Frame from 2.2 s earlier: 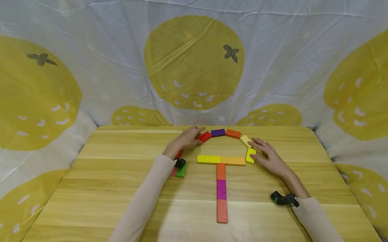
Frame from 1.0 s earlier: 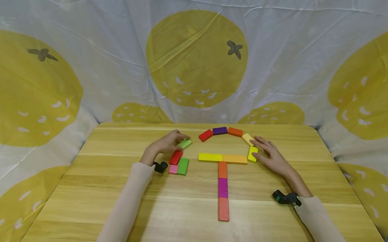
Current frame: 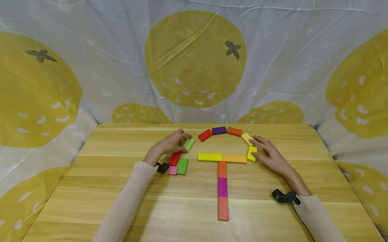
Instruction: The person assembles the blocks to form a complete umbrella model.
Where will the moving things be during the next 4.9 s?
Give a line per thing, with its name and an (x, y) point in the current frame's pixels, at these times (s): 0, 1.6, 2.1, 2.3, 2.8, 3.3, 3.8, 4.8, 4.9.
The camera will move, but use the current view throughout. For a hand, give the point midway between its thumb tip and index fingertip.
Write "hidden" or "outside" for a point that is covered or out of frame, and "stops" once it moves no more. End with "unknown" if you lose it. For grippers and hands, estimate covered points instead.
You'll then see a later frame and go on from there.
light green block: (189, 144) (198, 146) stops
left hand: (187, 145) (195, 148) (194, 148) (195, 148) (195, 147) (189, 148) (179, 162) (182, 169) (182, 170)

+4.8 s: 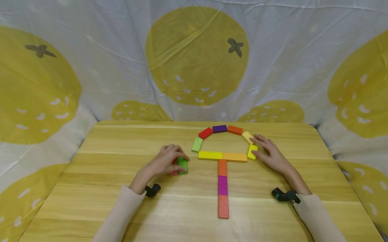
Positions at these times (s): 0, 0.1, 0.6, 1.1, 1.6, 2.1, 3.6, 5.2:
darker green block: (183, 165) (183, 165) (183, 165) (183, 168) (189, 175) (199, 207) (211, 223) (211, 220)
left hand: (183, 167) (182, 167) (181, 169) (179, 170) (185, 177) (196, 211) (204, 225) (186, 180)

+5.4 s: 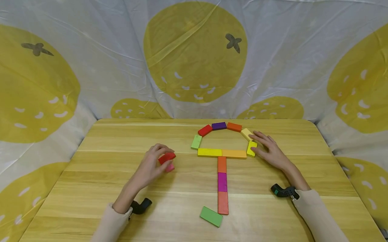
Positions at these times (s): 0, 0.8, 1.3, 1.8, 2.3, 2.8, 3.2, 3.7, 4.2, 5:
red rectangular block: (167, 158) (167, 157) (166, 157) (165, 156) (165, 154) (186, 181) (192, 196) (195, 200) stops
left hand: (169, 160) (164, 156) (163, 157) (161, 157) (162, 156) (182, 182) (190, 199) (193, 204) (194, 206) (191, 202)

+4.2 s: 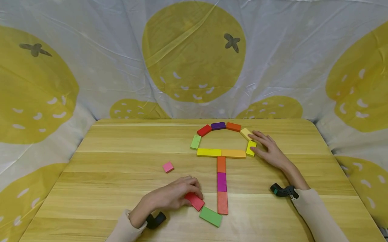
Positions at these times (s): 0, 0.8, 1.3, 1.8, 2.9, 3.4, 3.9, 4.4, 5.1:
small pink square block: (169, 167) (169, 167) (169, 167) (167, 168) (183, 188) stops
left hand: (194, 206) (191, 202) (172, 172) (164, 169) (181, 191) (185, 196) (186, 198) (186, 198) (184, 196)

